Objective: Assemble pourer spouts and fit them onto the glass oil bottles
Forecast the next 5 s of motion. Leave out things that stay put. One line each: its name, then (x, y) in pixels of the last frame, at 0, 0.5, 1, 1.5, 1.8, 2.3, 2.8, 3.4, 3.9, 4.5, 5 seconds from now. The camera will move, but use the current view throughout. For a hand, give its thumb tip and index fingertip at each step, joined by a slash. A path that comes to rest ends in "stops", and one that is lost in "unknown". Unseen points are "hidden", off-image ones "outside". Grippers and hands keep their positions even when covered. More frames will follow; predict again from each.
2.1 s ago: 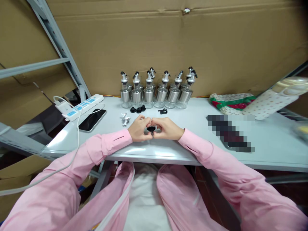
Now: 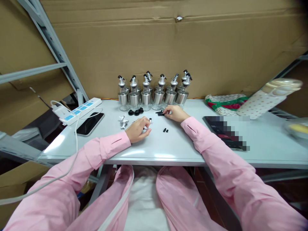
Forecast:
black spout lever: (163, 112) (163, 117) (155, 121) (154, 124) (151, 122) (153, 122) (153, 122) (152, 125) (152, 126) stops
left hand: (149, 130)/(147, 128) (147, 128)/(147, 124) (149, 124)/(150, 124) (150, 126)/(148, 127) (149, 125)/(147, 125) (148, 126)/(148, 121) (150, 128)/(148, 120) (152, 133)/(148, 122) (153, 135)/(147, 128) (153, 134)/(146, 129) (151, 134)/(146, 132)
right hand: (166, 115)/(163, 114) (165, 117)/(162, 117) (159, 121)/(157, 121) (157, 125)/(156, 123) (153, 122)/(154, 118) (153, 120)/(151, 117) (153, 119)/(151, 117) (153, 123)/(151, 120) (153, 129)/(153, 124) (152, 130)/(154, 125) (153, 133)/(155, 126)

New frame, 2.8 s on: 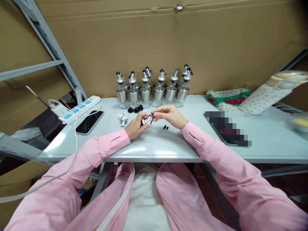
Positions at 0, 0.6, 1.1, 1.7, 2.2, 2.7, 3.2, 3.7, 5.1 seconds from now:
silver pourer spout with black stopper: (146, 120) (146, 123) (147, 126) (147, 126) (147, 128) (146, 127) (145, 125) (145, 128) (145, 118)
black spout lever: (152, 119) (152, 122) (152, 124) (152, 123) (153, 125) (152, 126) (150, 123) (151, 126) (150, 120)
left hand: (150, 125)/(147, 117) (152, 130)/(148, 120) (153, 132)/(146, 126) (153, 131)/(145, 127) (151, 132)/(146, 129) (148, 129)/(147, 128) (151, 131)/(146, 125) (149, 130)/(146, 128) (147, 122)/(146, 119)
right hand: (153, 116)/(151, 115) (152, 121)/(150, 117) (153, 126)/(152, 121) (152, 127)/(154, 122) (152, 131)/(155, 123) (154, 130)/(152, 124) (153, 126)/(155, 123) (155, 131)/(151, 124) (152, 119)/(152, 117)

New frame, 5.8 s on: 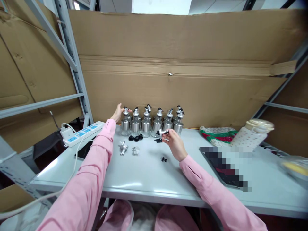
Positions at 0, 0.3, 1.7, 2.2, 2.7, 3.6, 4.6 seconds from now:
silver pourer spout with black stopper: (162, 133) (163, 132) (160, 139) (157, 145) (159, 144) (147, 116) (125, 112)
black spout lever: (166, 132) (167, 132) hidden (160, 137) (160, 137) (149, 109) (124, 108)
glass oil bottle with steel sleeve: hidden hidden (153, 162) (153, 165) (152, 166) (146, 140) (126, 125)
left hand: (121, 102)/(129, 111) (125, 106)/(126, 110) (161, 160)/(157, 137) (160, 162)/(156, 141) (160, 164)/(155, 143) (150, 129)/(145, 113) (128, 117)/(125, 111)
right hand: (168, 129)/(166, 132) (170, 128)/(167, 131) (166, 135)/(165, 133) (158, 149)/(151, 140) (154, 157)/(157, 146) (175, 140)/(177, 128) (174, 130)/(173, 125)

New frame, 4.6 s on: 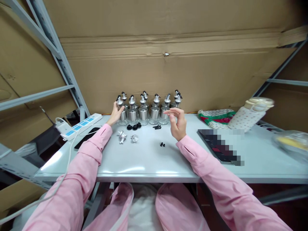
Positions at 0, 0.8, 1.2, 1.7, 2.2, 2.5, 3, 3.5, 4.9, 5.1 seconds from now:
silver pourer spout: (134, 138) (133, 136) (148, 141) stops
small black spout tip: hidden hidden hidden hidden hidden (161, 144) (156, 140) (154, 138) stops
left hand: (124, 106)/(120, 101) (139, 138)/(134, 135) (147, 146)/(150, 140) (147, 147)/(150, 142) (150, 153)/(153, 146) (150, 153)/(153, 146) (150, 153)/(153, 146) (150, 153)/(153, 146) (149, 153)/(156, 146) (149, 154)/(156, 147)
right hand: (170, 116)/(170, 110) (165, 120)/(162, 118) (164, 122)/(159, 122) (149, 136)/(149, 137) (152, 139)/(151, 140) (162, 146)/(158, 143) (158, 141)/(156, 140) (153, 137)/(153, 135) (153, 140)/(148, 140) (153, 141)/(149, 141)

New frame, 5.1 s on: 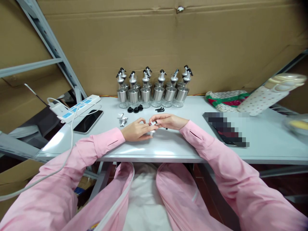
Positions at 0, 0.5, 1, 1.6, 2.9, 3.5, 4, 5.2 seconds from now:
silver pourer spout: (153, 126) (153, 125) (153, 115) (154, 113) (152, 115) (151, 118) (152, 118) (151, 128)
black ribbed stopper: (130, 110) (130, 110) (131, 110) (131, 110) (147, 122) (148, 122) (148, 122) (149, 132)
left hand: (151, 136)/(159, 129) (152, 135)/(158, 128) (140, 114)/(141, 109) (130, 113)/(132, 113) (142, 124)/(145, 125) (142, 125)/(145, 125) (145, 125)/(149, 116) (146, 134)/(152, 128)
right hand: (157, 123)/(152, 123) (155, 121)/(151, 122) (155, 112)/(154, 112) (156, 109)/(155, 109) (155, 114)/(154, 113) (154, 116)/(154, 115) (154, 116)/(154, 115) (153, 125)/(152, 124)

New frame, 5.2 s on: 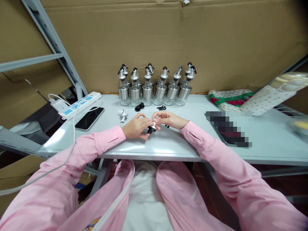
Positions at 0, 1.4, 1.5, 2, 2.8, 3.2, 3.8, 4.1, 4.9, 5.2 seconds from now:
silver pourer spout: (153, 126) (153, 121) (153, 121) (154, 117) (153, 119) (153, 121) (153, 118) (152, 116) (149, 116) (147, 115)
black ribbed stopper: (151, 130) (150, 123) (150, 123) (153, 119) (153, 122) (153, 124) (153, 121) (151, 118) (149, 119) hidden
left hand: (148, 132)/(154, 126) (146, 127)/(152, 119) (146, 126)/(152, 119) (151, 121)/(153, 115) (152, 124)/(153, 119) (151, 127)/(148, 122) (153, 125)/(148, 117) (155, 123)/(151, 115) (152, 123)/(150, 117) (150, 116)/(146, 116)
right hand: (154, 123)/(154, 122) (155, 120)/(153, 119) (154, 120)/(153, 118) (155, 123)/(153, 116) (155, 126)/(154, 119) (156, 129)/(155, 122) (155, 126)/(156, 119) (154, 122)/(155, 116) (168, 110)/(164, 108) (168, 110)/(163, 109)

